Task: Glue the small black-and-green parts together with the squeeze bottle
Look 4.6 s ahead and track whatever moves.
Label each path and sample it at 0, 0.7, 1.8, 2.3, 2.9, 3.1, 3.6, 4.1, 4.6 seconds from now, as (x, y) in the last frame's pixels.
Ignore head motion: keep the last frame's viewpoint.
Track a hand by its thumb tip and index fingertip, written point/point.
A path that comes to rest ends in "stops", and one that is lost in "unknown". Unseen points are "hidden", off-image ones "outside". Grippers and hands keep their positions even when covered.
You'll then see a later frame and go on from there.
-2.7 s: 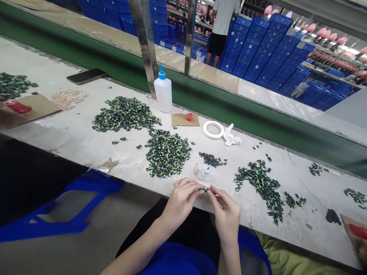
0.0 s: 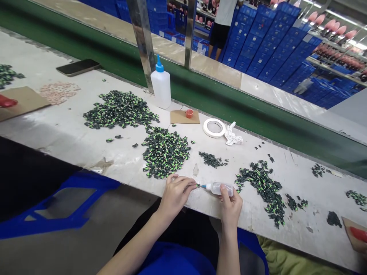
small squeeze bottle with blue tip: (219, 189) (218, 189) (206, 174) stops
small black-and-green part: (198, 185) (198, 185) (198, 185) (198, 185) (198, 184) (198, 185) (206, 192) (206, 194) (204, 207)
tiny black piece: hidden hidden hidden hidden (226, 167) (225, 177) (209, 188) (208, 193) (206, 206)
left hand: (195, 181)/(195, 185) (195, 182)/(195, 185) (194, 184)/(196, 185) (194, 184)/(198, 185) (196, 184)/(197, 185) (195, 185)/(197, 185) (202, 193)/(207, 190) (202, 195)/(209, 194) (202, 208)/(206, 210)
right hand: (222, 185)/(220, 191) (223, 185)/(221, 192) (205, 185)/(214, 170) (226, 165)/(222, 165) (228, 167)/(224, 162) (227, 178)/(223, 174) (210, 193)/(208, 190) (207, 199)/(204, 195) (206, 210)/(212, 199)

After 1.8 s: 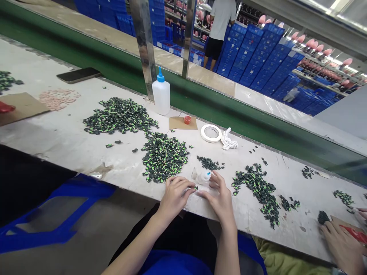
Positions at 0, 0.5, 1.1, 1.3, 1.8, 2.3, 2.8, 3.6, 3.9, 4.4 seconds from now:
small black-and-green part: (197, 188) (196, 188) (196, 187) (197, 188) (205, 193) (205, 195) (203, 207) (203, 205) hidden hidden
tiny black piece: hidden hidden (222, 170) (222, 179) (207, 190) (206, 194) (205, 207) (204, 205) hidden hidden
left hand: (193, 187)/(195, 188) (193, 187)/(196, 188) (194, 187)/(196, 188) (193, 187)/(196, 188) (201, 195)/(205, 192) (201, 197)/(207, 195) (201, 208)/(205, 210) (198, 208)/(200, 205) (176, 178)/(179, 179) (177, 169)/(184, 174)
right hand: (203, 187)/(212, 173) (223, 168)/(218, 168) (224, 170)/(221, 165) (224, 180)/(220, 176) (208, 194)/(207, 192) (206, 200)/(203, 196) (205, 210)/(210, 200) (208, 212)/(207, 203) (236, 197)/(240, 192) (201, 181)/(207, 177)

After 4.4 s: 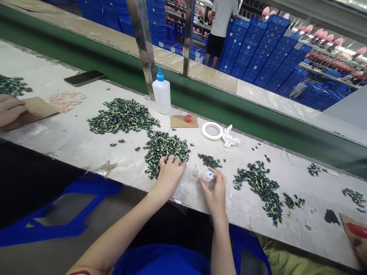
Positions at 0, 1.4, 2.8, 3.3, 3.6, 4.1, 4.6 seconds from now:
small squeeze bottle with blue tip: (206, 176) (220, 187) (214, 183) (221, 179) (211, 174) (202, 169) (202, 169)
left hand: (178, 166)/(185, 171) (193, 183)/(195, 178) (192, 179)/(194, 182) (192, 182)/(194, 183) (192, 181)/(195, 178) (196, 179)/(199, 178) (194, 178)/(198, 179)
right hand: (202, 179)/(208, 175) (226, 183)/(224, 193) (217, 180)/(215, 188) (220, 182)/(224, 184) (202, 177)/(213, 168) (218, 166)/(221, 154) (224, 153)/(227, 157)

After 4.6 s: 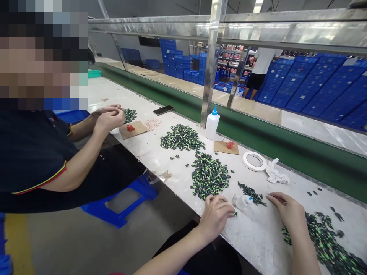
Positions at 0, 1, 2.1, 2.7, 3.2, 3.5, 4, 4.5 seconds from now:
small squeeze bottle with blue tip: (245, 202) (245, 202) (245, 202) (245, 202) (246, 208) (264, 225) (282, 239) (272, 234)
small black-and-green part: (236, 214) (242, 230) (244, 240) (303, 238) hidden hidden hidden hidden
tiny black piece: hidden (244, 228) (246, 239) (304, 237) hidden hidden hidden hidden
left hand: (231, 212)/(236, 215) (239, 230)/(246, 230) (242, 241)/(249, 243) (214, 189)/(215, 186) (227, 178)/(230, 184) (231, 181)/(234, 187) (235, 223)/(239, 226) (234, 218)/(237, 216)
right hand: (268, 193)/(271, 198) (246, 236)/(242, 233) (244, 244)/(258, 237) (296, 243)/(295, 236) (236, 210)/(242, 205) (252, 225)/(260, 224) (281, 241)/(274, 238) (270, 231)/(264, 235)

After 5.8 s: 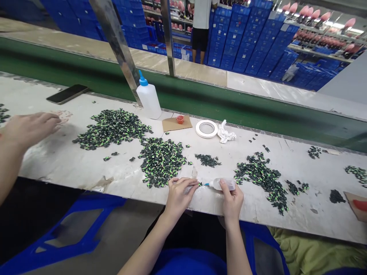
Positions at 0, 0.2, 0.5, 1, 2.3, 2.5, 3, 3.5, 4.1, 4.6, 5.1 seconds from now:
small squeeze bottle with blue tip: (221, 184) (229, 183) (209, 177) (208, 178) (208, 178) (208, 178) (208, 178) (207, 180) (229, 183) (217, 179) (217, 178)
small black-and-green part: (200, 184) (199, 185) (194, 189) (195, 188) (205, 195) (207, 198) (233, 184) hidden hidden hidden hidden
tiny black piece: hidden hidden hidden hidden (207, 195) (208, 198) (234, 183) hidden hidden hidden hidden
small black-and-green part: hidden hidden hidden hidden hidden hidden hidden hidden (193, 170) (197, 177) (198, 178)
left hand: (197, 183)/(198, 184) (196, 185)/(197, 185) (190, 190)/(193, 189) (192, 190)/(194, 189) (202, 197)/(205, 195) (205, 201)/(208, 199) (197, 189)/(196, 176) (190, 163)/(193, 165) (191, 171)/(195, 170) (196, 177)/(198, 178) (196, 177)/(197, 178)
right hand: (223, 180)/(222, 185) (225, 181)/(226, 182) (204, 182)/(216, 178) (223, 164)/(223, 163) (207, 198)/(208, 190) (209, 202)/(213, 197) (233, 188)/(232, 186) (201, 181)/(206, 175) (232, 180)/(231, 185) (219, 176)/(221, 184) (219, 175)/(221, 185)

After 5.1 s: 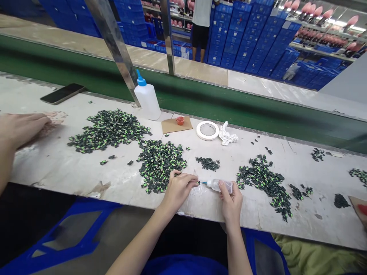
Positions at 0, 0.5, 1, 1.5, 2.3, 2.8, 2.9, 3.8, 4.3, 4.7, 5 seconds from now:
small squeeze bottle with blue tip: (219, 185) (219, 187) (222, 184) (211, 182) (211, 182) (211, 182) (211, 182) (211, 182) (209, 182) (219, 188) (231, 190)
small black-and-green part: (198, 183) (199, 182) (199, 183) (194, 188) (205, 193) (204, 198) (206, 199) (227, 194) hidden hidden hidden
tiny black piece: hidden hidden hidden hidden (210, 195) (207, 197) (207, 197) (229, 193) hidden hidden hidden
left hand: (197, 181)/(198, 183) (197, 182)/(198, 183) (195, 182)/(199, 181) (189, 189)/(193, 189) (199, 194)/(204, 193) (201, 197)/(207, 196) (203, 199)/(207, 196) (201, 195)/(201, 183) (184, 165)/(188, 170) (187, 170)/(194, 174) (196, 185)/(200, 182)
right hand: (221, 180)/(222, 190) (220, 181)/(224, 192) (216, 184)/(227, 183) (225, 164)/(220, 159) (212, 197)/(209, 194) (209, 200)/(206, 197) (209, 200)/(207, 197) (233, 195)/(230, 190) (202, 184)/(208, 174) (210, 187)/(218, 185) (229, 187)/(227, 187)

